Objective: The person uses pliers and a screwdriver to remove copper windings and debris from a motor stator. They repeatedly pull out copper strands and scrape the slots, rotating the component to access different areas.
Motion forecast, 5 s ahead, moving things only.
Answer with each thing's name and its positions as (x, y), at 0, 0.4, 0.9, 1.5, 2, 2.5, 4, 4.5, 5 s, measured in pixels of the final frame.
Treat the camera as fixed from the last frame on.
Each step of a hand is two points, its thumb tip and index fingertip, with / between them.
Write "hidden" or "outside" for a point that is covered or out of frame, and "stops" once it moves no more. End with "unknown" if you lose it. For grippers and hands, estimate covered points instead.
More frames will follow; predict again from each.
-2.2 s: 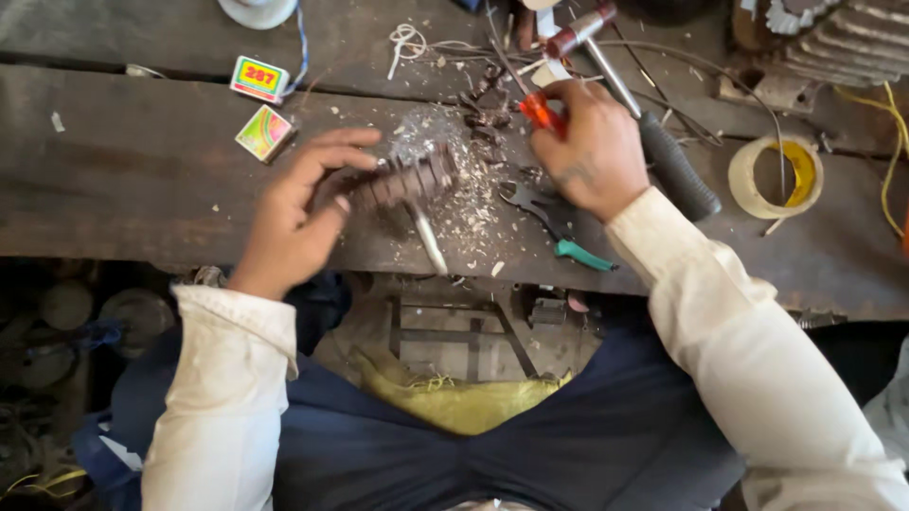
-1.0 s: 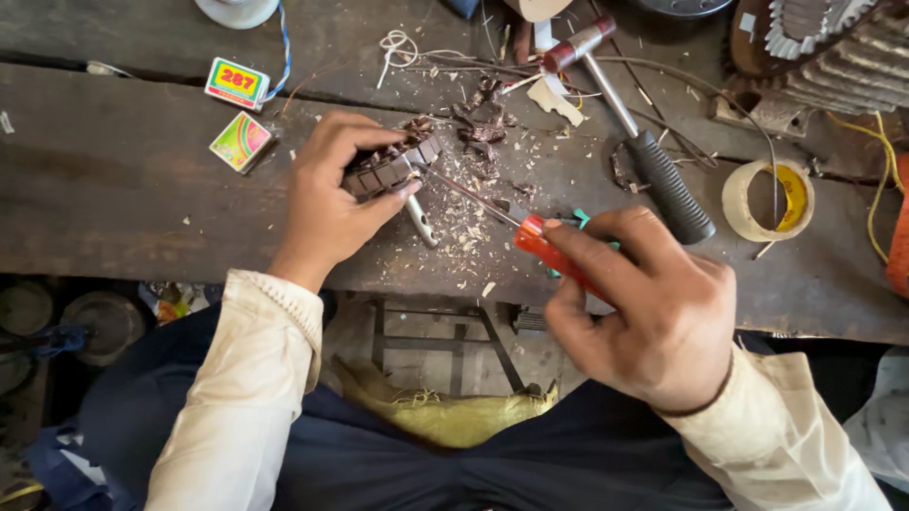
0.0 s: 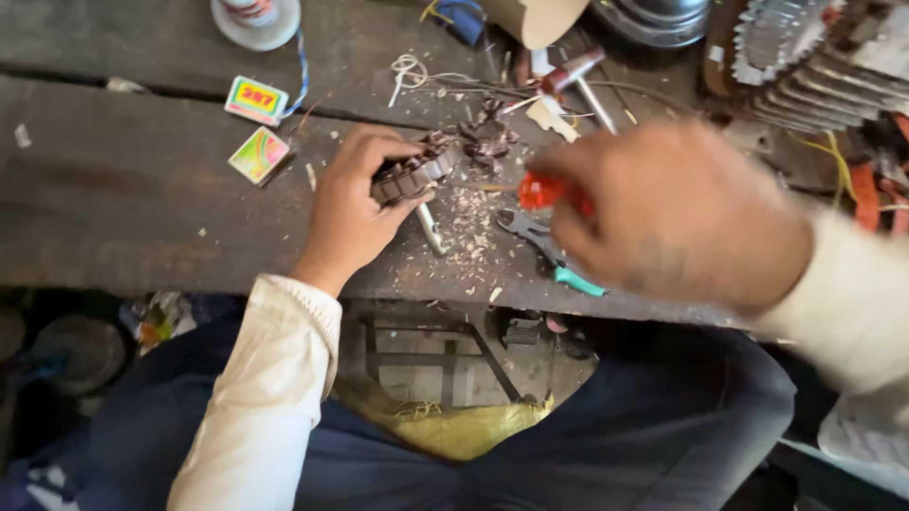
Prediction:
round motor stator with metal shaft: (413, 175) (414, 172) (412, 177) (417, 187) (443, 183) (459, 177) (464, 178) (462, 176) (470, 186)
red-handled screwdriver: (537, 190) (519, 165) (492, 183) (493, 251) (507, 289) (556, 257) (564, 192) (535, 198) (529, 225)
left hand: (432, 196)/(413, 152) (437, 207)/(414, 149) (435, 183)/(412, 151) (434, 189)/(416, 160) (466, 189)/(449, 156) (450, 149)/(448, 157) (495, 215)/(467, 154) (491, 212)/(461, 152) (499, 214)/(465, 163)
right hand: (557, 216)/(541, 171) (541, 171)/(573, 164) (560, 197)/(526, 162) (519, 281)/(501, 228) (514, 316)/(511, 258) (564, 263)/(540, 223) (600, 208)/(604, 173) (571, 220)/(602, 201) (551, 256)/(537, 211)

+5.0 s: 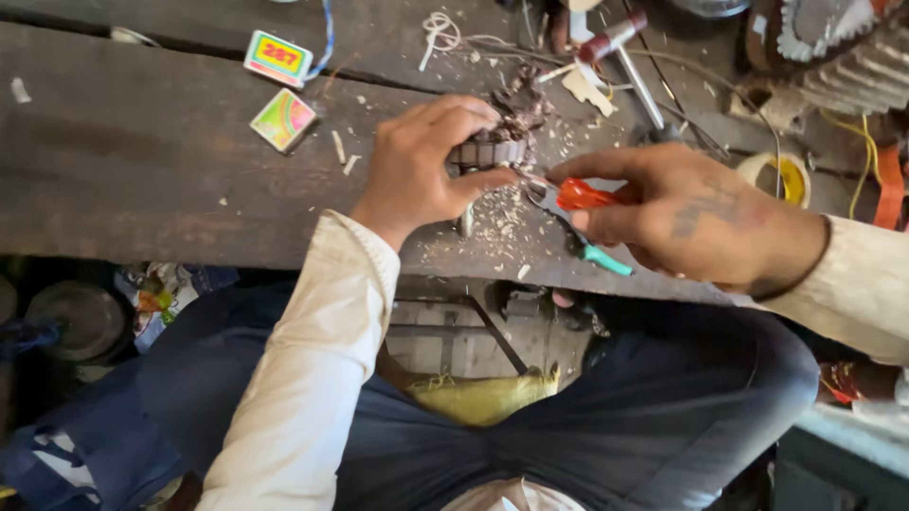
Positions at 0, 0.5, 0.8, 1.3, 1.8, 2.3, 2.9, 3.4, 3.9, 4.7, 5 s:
round motor stator with metal shaft: (487, 152) (497, 157) (505, 159) (479, 149) (462, 138) (439, 119) (468, 158) (483, 171) (496, 200) (556, 159) (476, 146)
red-handled screwdriver: (574, 194) (592, 226) (612, 237) (659, 161) (625, 163) stops
green-handled cutting pliers: (582, 241) (582, 241) (582, 241) (582, 241) (575, 203) (680, 188) (609, 215) (574, 222) (563, 250) (641, 283) (563, 281)
left hand: (518, 183)/(482, 127) (527, 188)/(504, 141) (521, 183)/(534, 137) (478, 196)/(490, 116) (469, 170)/(459, 116) (419, 74)/(430, 75) (455, 105)/(466, 126) (481, 132)/(480, 147) (506, 170)/(487, 179) (469, 121)/(548, 84) (393, 97)/(473, 75)
right hand: (575, 229)/(557, 181) (563, 247)/(552, 202) (572, 260)/(565, 210) (628, 194)/(622, 150) (539, 235)/(573, 210) (654, 193)/(648, 168) (570, 231)/(579, 221) (572, 268)/(555, 220) (554, 289)/(546, 257) (671, 315)/(633, 349) (555, 339)/(530, 336)

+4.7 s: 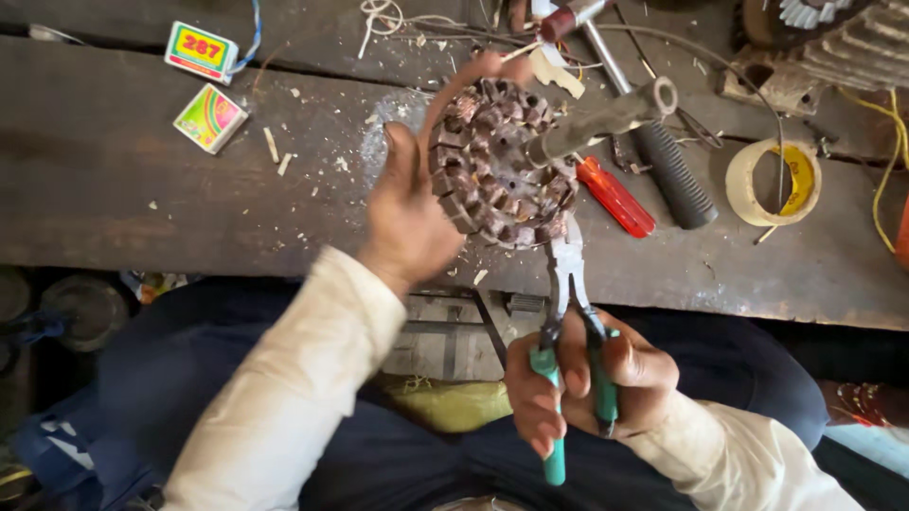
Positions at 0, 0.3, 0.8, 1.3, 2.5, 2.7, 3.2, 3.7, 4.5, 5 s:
round motor stator with metal shaft: (501, 162) (413, 146) (392, 125) (416, 133) (508, 164) (500, 175) (517, 172) (534, 141) (503, 30) (462, 59)
green-handled cutting pliers: (571, 326) (492, 313) (530, 223) (558, 216) (586, 312) (570, 361) (568, 309) (580, 287) (541, 135) (595, 139)
left hand: (384, 122)/(495, 70) (309, 93)/(401, 62) (265, 61)/(355, 9) (306, 77)/(392, 32) (516, 188)/(498, 87) (550, 175)/(508, 94) (571, 208)/(529, 106) (594, 136)/(550, 73) (568, 27)/outside (480, 23)/outside
right hand: (631, 353)/(585, 387) (501, 366)/(475, 361) (556, 256)/(551, 195) (574, 259)/(556, 185) (533, 323)/(542, 294) (553, 360)/(524, 247) (529, 313)/(510, 286) (545, 297)/(532, 278) (522, 161)/(548, 98) (580, 135)/(606, 88)

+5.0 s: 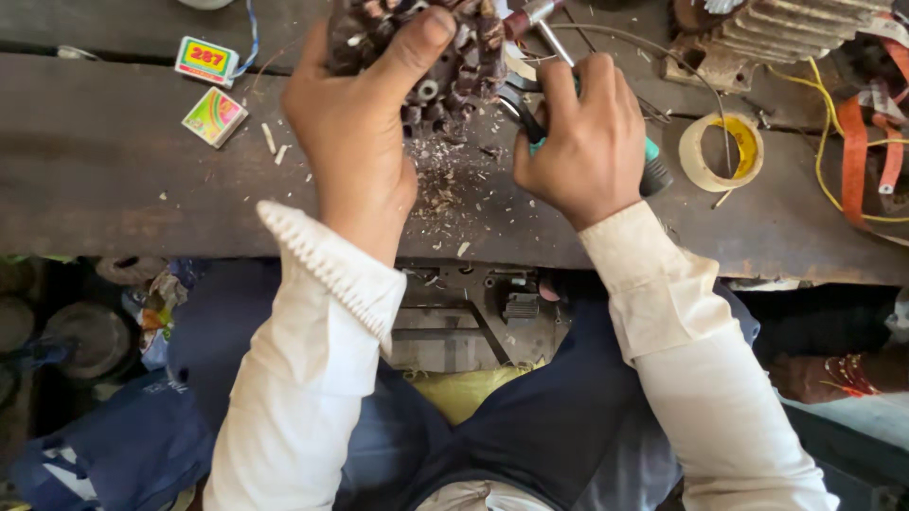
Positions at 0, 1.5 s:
round motor stator with metal shaft: (423, 60) (218, 116)
green-handled cutting pliers: (531, 109) (477, 131)
left hand: (433, 29)/(391, 7) (150, 99)/(95, 50)
right hand: (534, 129)/(547, 84) (503, 198)/(488, 128)

